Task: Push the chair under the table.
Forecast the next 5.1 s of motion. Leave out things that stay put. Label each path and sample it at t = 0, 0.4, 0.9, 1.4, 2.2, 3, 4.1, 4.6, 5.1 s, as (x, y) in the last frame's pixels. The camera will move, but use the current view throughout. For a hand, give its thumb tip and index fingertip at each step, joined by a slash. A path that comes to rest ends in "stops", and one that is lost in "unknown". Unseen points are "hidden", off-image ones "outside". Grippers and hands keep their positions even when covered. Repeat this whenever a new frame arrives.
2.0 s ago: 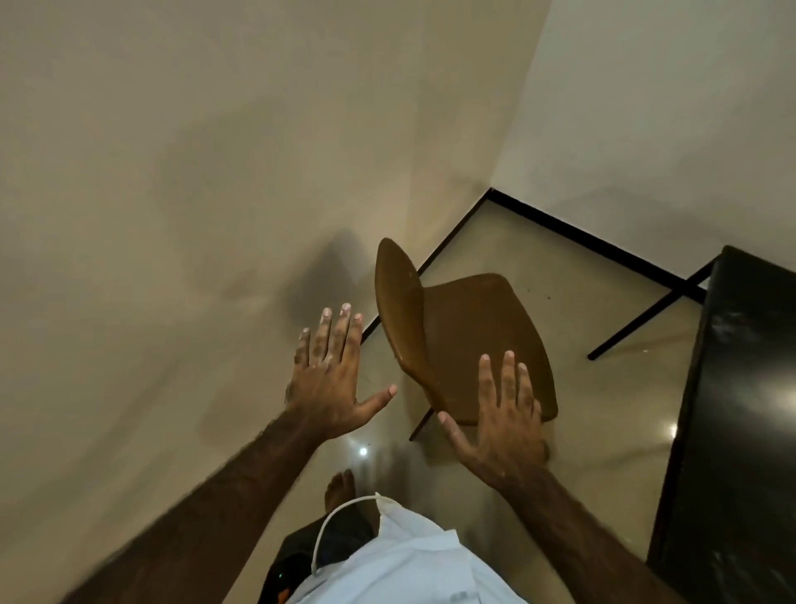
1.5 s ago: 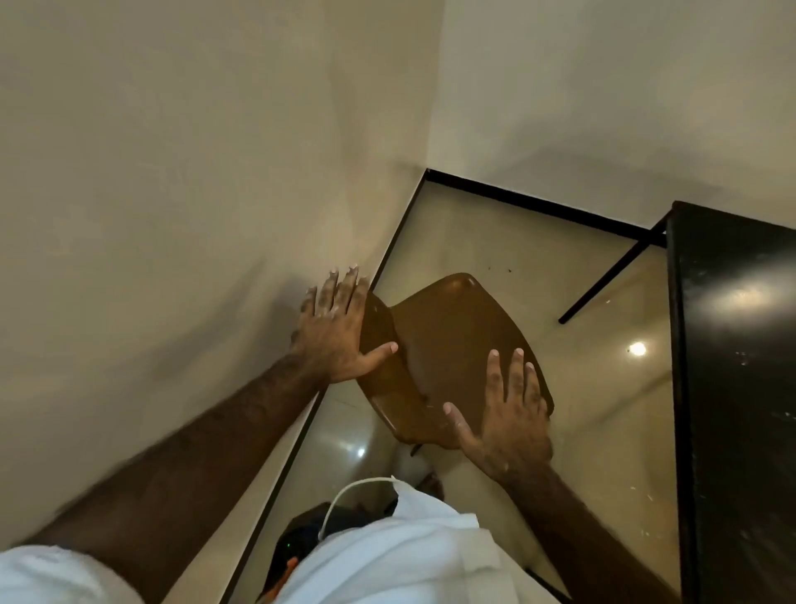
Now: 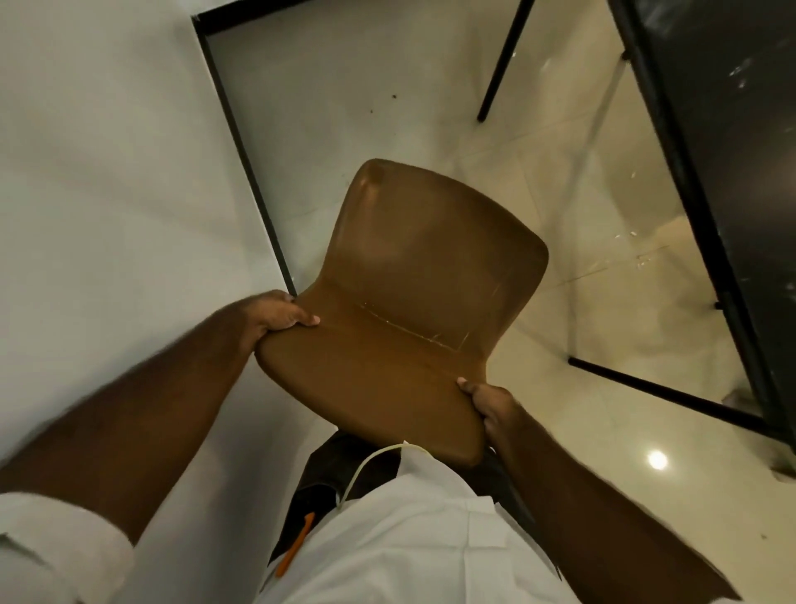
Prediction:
brown chair: (404, 318) (455, 246) (544, 203) (575, 207) (569, 208) (594, 190) (602, 179) (616, 206) (616, 206)
left hand: (324, 322)/(307, 319) (381, 221)/(358, 220) (516, 126)/(489, 125) (591, 97)/(568, 93) (576, 111)/(550, 110) (541, 136)/(587, 152) (542, 163)/(639, 117) (649, 273)/(741, 201) (734, 562)/outside
right hand: (455, 381)/(464, 391) (512, 321)/(514, 337) (595, 277)/(584, 294) (628, 262)/(611, 285) (624, 261)/(609, 286) (574, 247)/(610, 212) (560, 223)/(667, 184) (651, 298)/(755, 337) outside

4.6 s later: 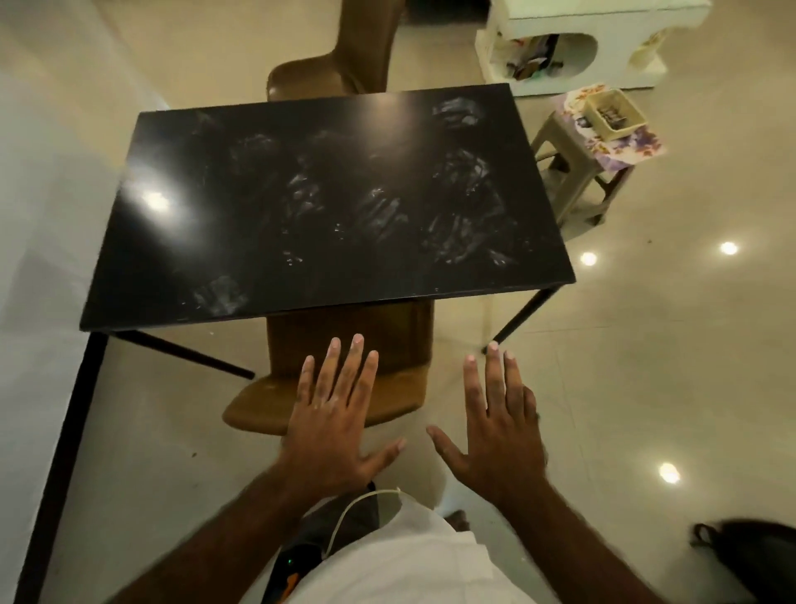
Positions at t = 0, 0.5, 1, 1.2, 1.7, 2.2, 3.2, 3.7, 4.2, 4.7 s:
left hand: (406, 438)/(372, 354) (646, 449)/(640, 351) outside outside outside outside outside outside outside outside
right hand: (428, 425)/(473, 359) (706, 461)/outside outside outside outside outside outside outside outside outside

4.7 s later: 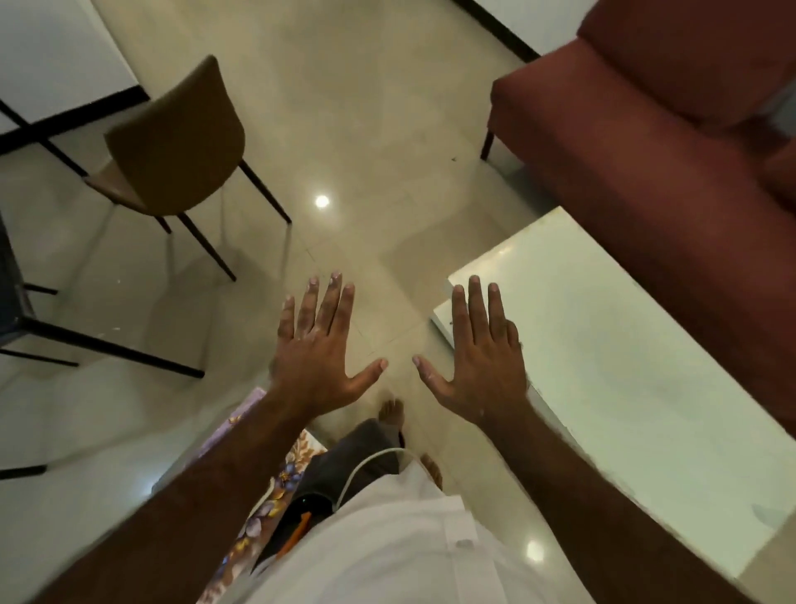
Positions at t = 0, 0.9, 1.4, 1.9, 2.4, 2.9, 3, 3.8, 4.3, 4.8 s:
brown chair: (172, 152) (172, 152) (172, 152) (172, 152) (184, 150) (182, 147) (177, 141) (97, 133) (56, 147) (68, 163)
left hand: (383, 357)/(343, 281) (260, 128)/(209, 88) (184, 54)/(122, 35) (119, 72)/(71, 83) (128, 122)/(115, 176) (132, 138)/(139, 159) (125, 135)/(132, 152) (67, 109)/(80, 121) (46, 134)/(55, 136) (56, 160)/(78, 172)
right hand: (413, 353)/(461, 284) (278, 119)/(292, 58) (202, 36)/outside (153, 37)/(159, 12) (181, 91)/(197, 80) (199, 87)/(221, 96) (195, 82)/(217, 90) (92, 60)/(113, 63) (19, 71)/(31, 67) (22, 91)/(29, 91)

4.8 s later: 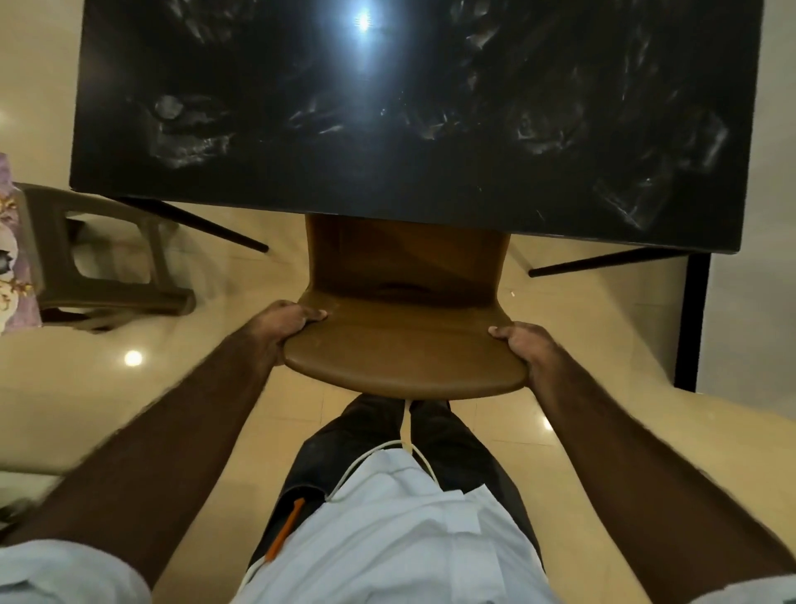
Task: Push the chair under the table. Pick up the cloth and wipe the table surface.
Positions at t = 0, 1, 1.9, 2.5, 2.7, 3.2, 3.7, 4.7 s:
brown chair: (405, 305) (406, 290) (397, 283) stops
left hand: (327, 316)/(314, 325) (394, 389)/(376, 295) (339, 321)/(368, 284) (347, 335)/(366, 271) (375, 359)/(358, 262) (395, 382)/(359, 266) (395, 432)/(333, 298) outside
right hand: (492, 330)/(498, 335) (426, 377)/(453, 305) (455, 303)/(455, 250) (437, 352)/(432, 280) (420, 354)/(451, 274) (399, 377)/(455, 276) (410, 422)/(494, 327) outside/(33, 569)

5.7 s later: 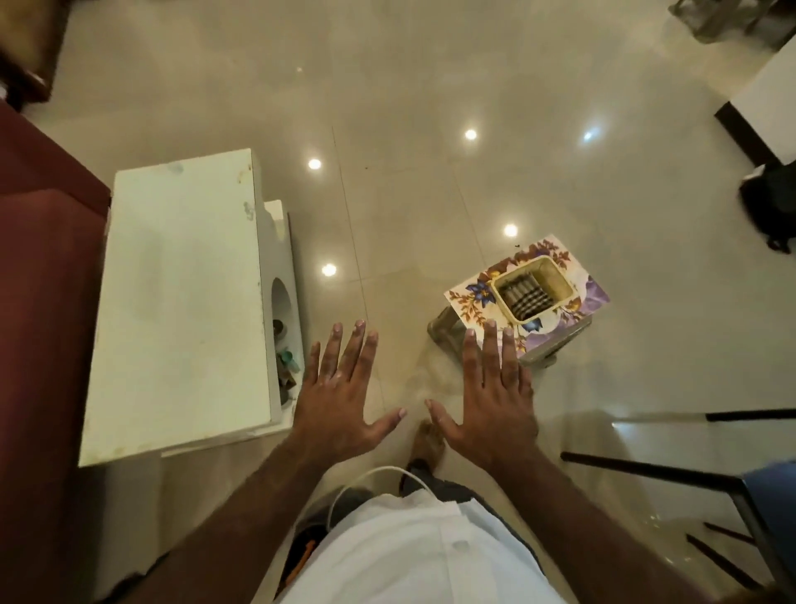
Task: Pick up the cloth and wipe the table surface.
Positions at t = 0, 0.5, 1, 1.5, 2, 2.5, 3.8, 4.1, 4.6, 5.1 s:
left hand: (405, 408)/(370, 332) (385, 223)/(360, 164) (413, 104)/(406, 59) (553, 34)/outside (686, 11)/outside outside (729, 213)/(704, 263) (660, 231)/(621, 268) (605, 279)/(558, 300) (585, 290)/(543, 311)
right hand: (430, 397)/(479, 332) (420, 221)/(462, 170) (445, 112)/(493, 81) (565, 61)/(621, 48) (689, 55)/(754, 56) (787, 120)/outside (696, 215)/(649, 211) (646, 234)/(596, 234) (580, 266)/(543, 266) (554, 286)/(525, 298)

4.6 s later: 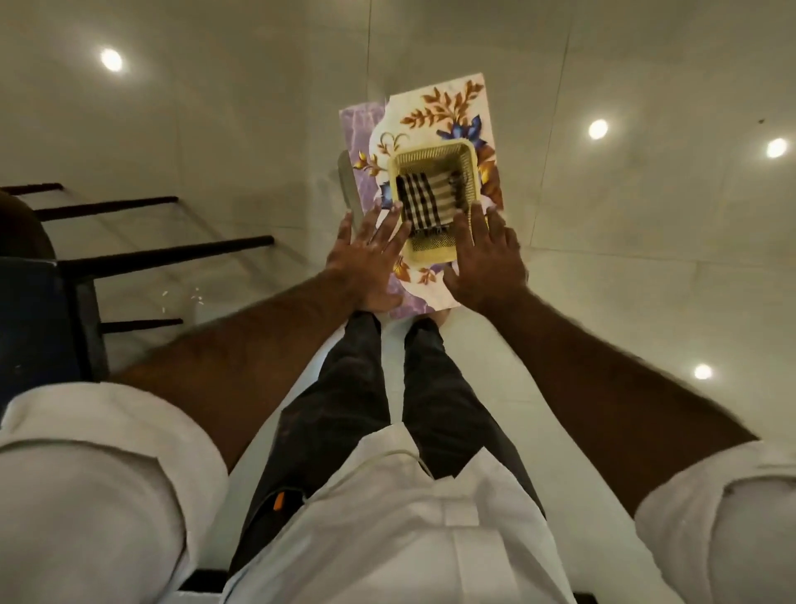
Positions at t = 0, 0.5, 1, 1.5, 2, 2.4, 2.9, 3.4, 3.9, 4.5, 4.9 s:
checkered cloth: (430, 199) (425, 190) (424, 199) (363, 257) (87, 432) outside outside outside outside outside outside
left hand: (409, 295)/(403, 218) (409, 272)/(400, 202) (411, 274)/(389, 196) (346, 331)/(244, 255) (126, 504)/outside (36, 543)/outside (16, 496)/outside (23, 455)/outside (27, 458)/outside (18, 480)/outside (33, 493)/outside
right hand: (441, 268)/(463, 215) (433, 242)/(428, 188) (435, 222)/(437, 207) (413, 278)/(399, 265) (104, 437)/(84, 421) outside outside outside outside outside outside

